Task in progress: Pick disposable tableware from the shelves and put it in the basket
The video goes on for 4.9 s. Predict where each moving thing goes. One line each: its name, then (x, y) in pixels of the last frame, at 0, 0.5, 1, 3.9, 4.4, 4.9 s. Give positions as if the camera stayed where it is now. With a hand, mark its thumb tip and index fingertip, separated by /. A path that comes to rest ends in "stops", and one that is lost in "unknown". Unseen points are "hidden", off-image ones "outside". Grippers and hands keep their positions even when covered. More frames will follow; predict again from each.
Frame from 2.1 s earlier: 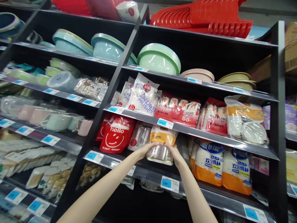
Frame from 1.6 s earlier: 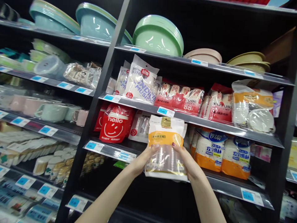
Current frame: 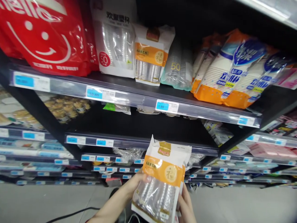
orange and white pack of clear plastic cups: (160, 181) (149, 164) hidden hidden hidden outside
left hand: (149, 181)/(158, 172) (144, 168)/(147, 159) (156, 164)/(162, 162) unknown

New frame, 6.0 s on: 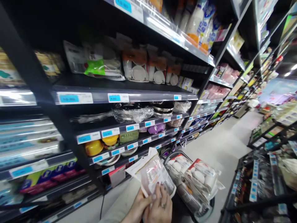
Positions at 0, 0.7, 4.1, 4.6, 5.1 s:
orange and white pack of clear plastic cups: (152, 175) (156, 177) hidden (172, 170) (171, 169)
left hand: (155, 193)/(156, 180) (140, 197)/(139, 183) (129, 199)/(128, 184) (131, 197)/(129, 184) (131, 196)/(129, 184)
right hand: (152, 198)/(156, 184) (162, 188)/(163, 175) unknown

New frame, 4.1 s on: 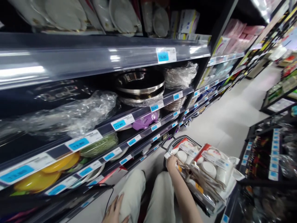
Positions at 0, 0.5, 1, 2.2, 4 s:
orange and white pack of clear plastic cups: hidden (176, 165) (174, 164) (178, 167) (185, 175)

